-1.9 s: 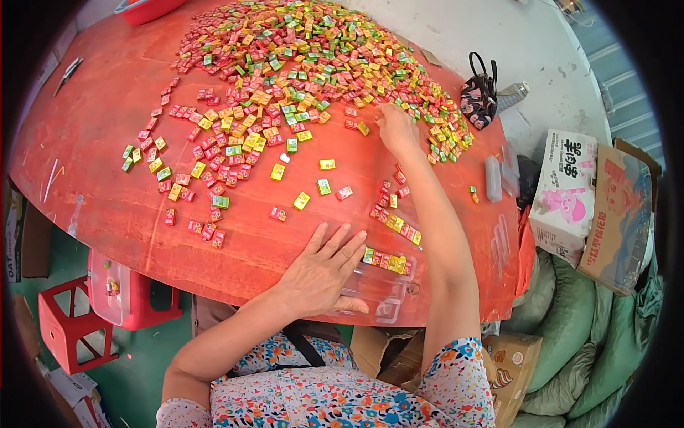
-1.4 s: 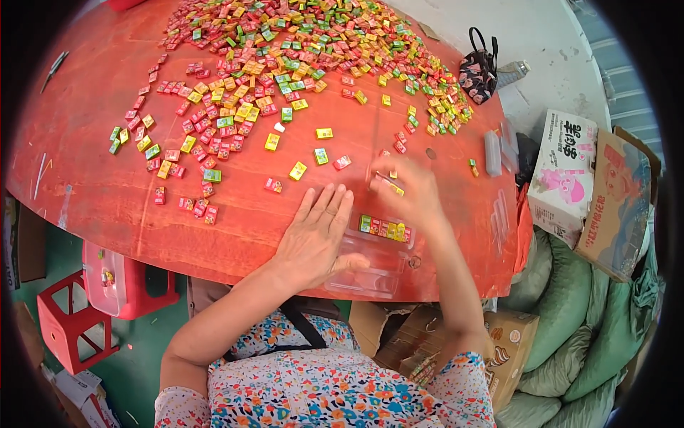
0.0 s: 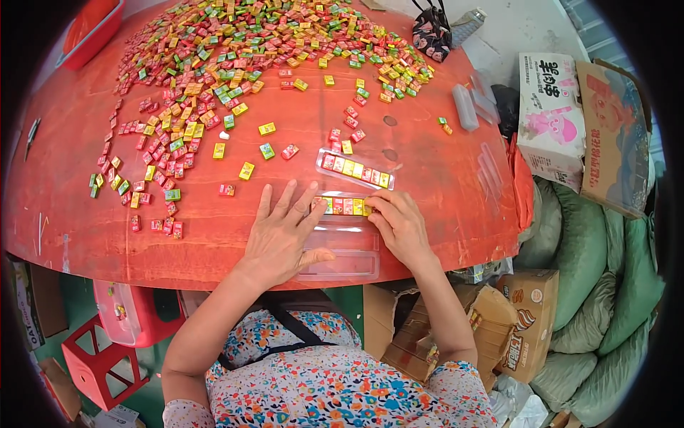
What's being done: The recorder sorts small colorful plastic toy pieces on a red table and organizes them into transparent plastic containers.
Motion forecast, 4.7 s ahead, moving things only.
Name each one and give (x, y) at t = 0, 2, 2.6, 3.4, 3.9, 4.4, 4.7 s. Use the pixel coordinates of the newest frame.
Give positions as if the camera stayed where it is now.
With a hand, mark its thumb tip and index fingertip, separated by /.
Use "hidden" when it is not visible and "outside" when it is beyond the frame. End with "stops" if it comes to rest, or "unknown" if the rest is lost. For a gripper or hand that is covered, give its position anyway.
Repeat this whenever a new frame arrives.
green toy piece: (172, 195) (172, 195) (180, 187) (194, 217) (205, 237) hidden hidden
red toy piece: (177, 229) (189, 219) (216, 231) stops
yellow toy piece: (247, 170) (247, 170) (247, 170) (231, 181) (227, 223) stops
green toy piece: (266, 151) (266, 151) (266, 151) (266, 151) (266, 151) (270, 151) (249, 167)
left hand: (332, 259)/(319, 201) (165, 222)/(153, 204) (184, 200)/(180, 197) (174, 192)/(172, 187) (219, 247)/(204, 229) (262, 187)/(260, 174) (235, 198)/(233, 191)
right hand: (372, 216)/(371, 202) (209, 216)/(197, 194) (228, 233)/(214, 215) (238, 185)/(230, 175) (239, 233)/(226, 208) (277, 156)/(268, 140) (257, 176)/(247, 158)

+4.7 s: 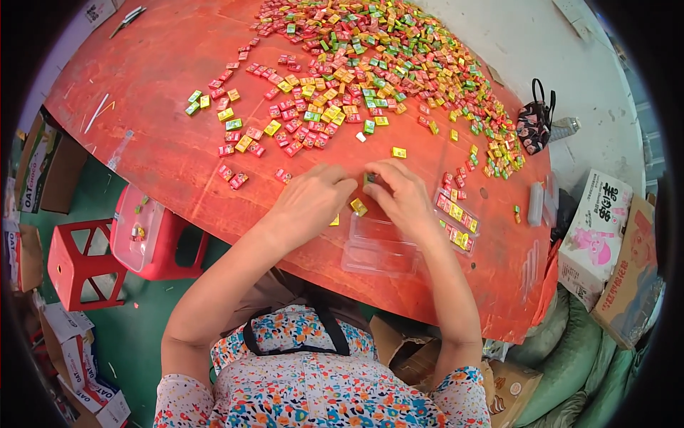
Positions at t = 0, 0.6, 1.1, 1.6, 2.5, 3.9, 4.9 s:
green toy piece: hidden hidden (304, 220) (305, 220) (305, 220) (307, 220) (378, 231)
red toy piece: (318, 216) (318, 216) (318, 216) (318, 216) (318, 216) (319, 217) (388, 231)
yellow toy piece: (335, 220) (335, 220) (335, 220) (335, 220) (335, 220) (331, 217) (399, 234)
green toy piece: (370, 178) (388, 237) (344, 215) (343, 214) (343, 214) (342, 213) (410, 234)
yellow toy piece: (358, 207) (356, 189) (293, 219) (293, 220) (293, 220) (296, 219) hidden
red toy piece: (290, 194) (290, 194) (290, 194) (284, 203) (274, 219) (288, 221) hidden
yellow toy piece: (399, 152) (399, 152) (399, 152) (399, 152) (399, 152) (353, 212) (419, 236)
red toy piece: (408, 184) (408, 184) (408, 184) (393, 185) (354, 208) (389, 179) (389, 179)
left hand: (345, 197)/(346, 190) (340, 194)/(348, 184) (291, 231)/(286, 206) (287, 197)/(296, 184) (282, 227)/(269, 212) (299, 238)/(292, 201) (369, 241)/(365, 227)
right hand: (370, 188)/(369, 167) (384, 245)/(388, 229) (343, 224)/(343, 201) (386, 190)/(392, 174) (352, 224)/(346, 198) (362, 211)/(362, 191) (402, 245)/(400, 222)

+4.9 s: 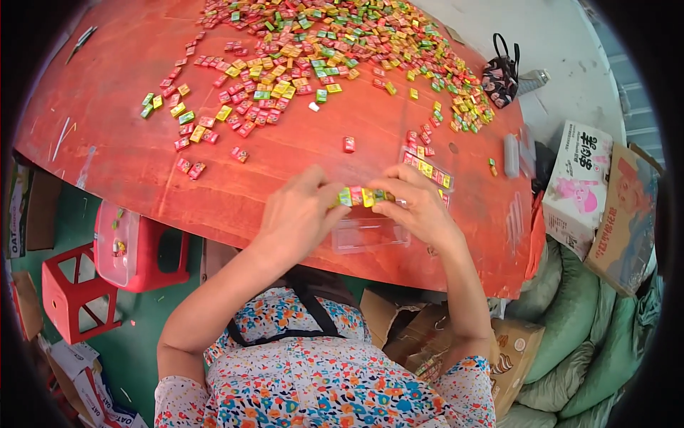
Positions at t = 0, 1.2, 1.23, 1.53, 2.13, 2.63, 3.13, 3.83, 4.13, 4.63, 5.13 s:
clear plastic tray: (369, 214) (367, 200) (367, 196) (390, 197) (390, 197) (390, 197) (389, 192) (374, 195) stops
green toy piece: (345, 197) hidden hidden hidden hidden (382, 191) stops
red toy piece: (356, 196) hidden hidden hidden hidden (390, 194) stops
yellow toy piece: (368, 197) hidden hidden hidden hidden (398, 198) stops
green toy piece: (379, 196) hidden hidden hidden hidden (406, 202) stops
yellow toy piece: (389, 197) hidden hidden hidden hidden (414, 206) stops
yellow toy piece: hidden hidden hidden hidden hidden (248, 147) (248, 147) (248, 147) (244, 145) (257, 210) (269, 214)
left hand: (339, 209)/(331, 195) (369, 260)/(363, 197) (373, 257)/(367, 195) (315, 239)/(303, 185) (192, 169)/(167, 145) (229, 191)/(232, 161) (323, 213)/(326, 193) (216, 179)/(219, 157) (218, 183)/(223, 160) (231, 173)/(231, 156) (267, 227)/(264, 199)
right hand: (374, 209)/(368, 185) (375, 250)/(385, 200) (377, 247)/(389, 198) (328, 193)/(330, 153) (237, 168)/(227, 135) (250, 205)/(254, 161) (400, 217)/(402, 203) (266, 163)/(258, 143) (256, 146)/(240, 134) (272, 209)/(253, 195) (289, 211)/(277, 189)

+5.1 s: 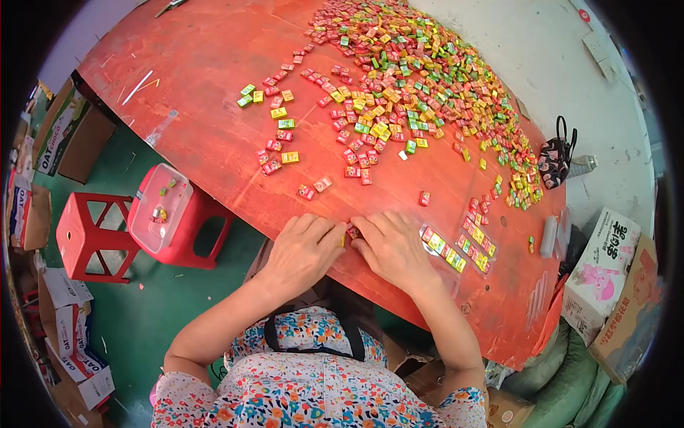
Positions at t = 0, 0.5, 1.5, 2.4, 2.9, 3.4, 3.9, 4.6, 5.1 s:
red toy piece: (424, 198) (424, 198) (424, 198) (424, 198) (424, 198) (421, 201) (377, 239) stops
red toy piece: (322, 184) (322, 184) (322, 184) (322, 184) (359, 238) stops
green toy piece: (410, 147) (410, 147) (410, 147) (399, 196) (368, 241) stops
orange-yellow toy piece: (290, 157) (290, 157) (308, 212) (329, 236) hidden hidden hidden (322, 234) (321, 235)
left hand: (334, 250)/(342, 225) (308, 202)/(304, 187) (307, 216)/(306, 206) (332, 254)/(328, 226) (346, 248)/(340, 231) (344, 250)/(345, 220) (363, 254)/(362, 221) (306, 237)/(302, 206) (324, 252)/(326, 218)
right hand: (359, 242)/(355, 219) (362, 190)/(360, 171) (380, 233)/(386, 205) (402, 199)/(398, 177) (368, 251)/(361, 228) (417, 209)/(417, 193) (391, 225)/(392, 202) (399, 123)/(401, 121) (396, 226)/(390, 220)

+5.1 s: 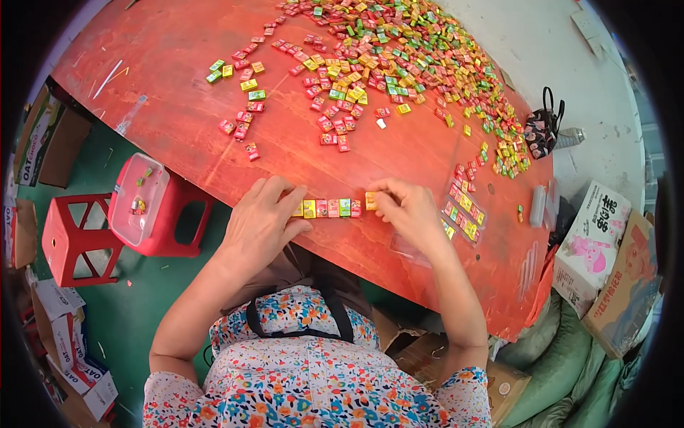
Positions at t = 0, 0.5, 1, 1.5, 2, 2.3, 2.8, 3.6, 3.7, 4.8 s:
clear plastic tray: (413, 251) (413, 251) (413, 251) (413, 251) (413, 251) (408, 256) (412, 254) (404, 254) (403, 254) (424, 217)
red toy piece: (356, 208) (353, 208) (375, 222) (437, 256) hidden hidden hidden hidden hidden (441, 230)
yellow toy piece: (309, 209) (308, 207) (331, 215) hidden hidden hidden hidden hidden hidden (412, 207)
red toy piece: (332, 208) (331, 207) (354, 217) (422, 250) hidden hidden hidden hidden hidden (427, 218)
red toy piece: (321, 209) (319, 208) (341, 215) (413, 248) hidden hidden hidden hidden hidden (418, 213)
green toy piece: (344, 208) (343, 207) (364, 220) (427, 253) (416, 250) hidden hidden hidden hidden (430, 223)
orange-yellow toy piece: (298, 209) (297, 209) hidden hidden hidden hidden hidden hidden hidden (400, 200)
orange-yellow toy piece: (371, 200) (365, 207) hidden hidden hidden hidden hidden hidden hidden (445, 234)
left hand: (302, 226)/(301, 190) (305, 223)/(304, 195) (334, 226)/(336, 205) (402, 257)/(411, 237) (385, 297)/(413, 238) stops
right hand: (377, 195)/(371, 189) (369, 216)/(364, 192) (370, 232)/(372, 209) (430, 263)/(435, 243) (406, 281)/(426, 242) (392, 286)/(411, 245) (404, 274)/(422, 244) (394, 278)/(415, 247) (392, 278)/(413, 248) (443, 235)/(454, 225)

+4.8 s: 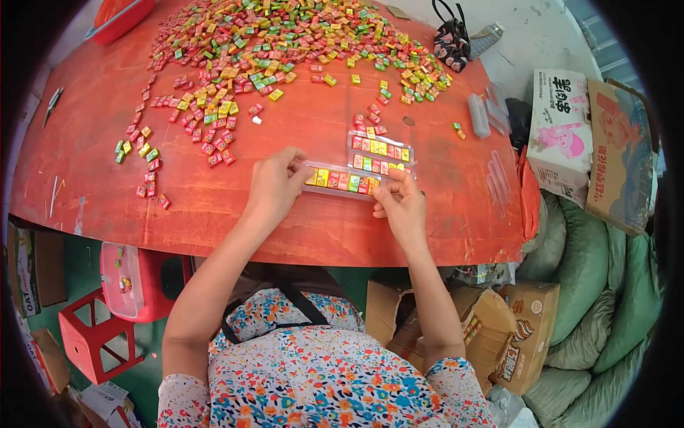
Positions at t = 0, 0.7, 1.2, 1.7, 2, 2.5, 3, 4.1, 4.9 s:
clear plastic tray: (381, 148) (381, 148) (387, 155) (368, 147) (396, 197) (489, 323) (418, 337) (410, 332) hidden
clear plastic tray: (381, 167) (380, 170) (387, 153) (369, 146) (398, 196) (488, 322) (417, 337) (410, 331) hidden
clear plastic tray: (342, 184) (380, 168) (387, 153) (368, 144) (396, 194) (489, 321) (419, 337) (411, 331) hidden
clear plastic tray: (342, 181) (384, 165) (392, 148) (376, 143) (408, 198) (496, 323) (425, 339) (417, 335) hidden
left hand: (307, 171)/(300, 163) (351, 159)/(341, 146) (361, 149)/(349, 135) (340, 133)/(335, 131) (364, 169)/(364, 168) (424, 270)/(448, 236) unknown
right hand: (373, 188)/(383, 173) (408, 174)/(418, 166) (411, 160)/(421, 153) (394, 152)/(393, 156) (412, 200)/(411, 199) (489, 339)/(486, 333) (421, 346)/(417, 345) (415, 336)/(409, 335) (402, 329)/(406, 324)

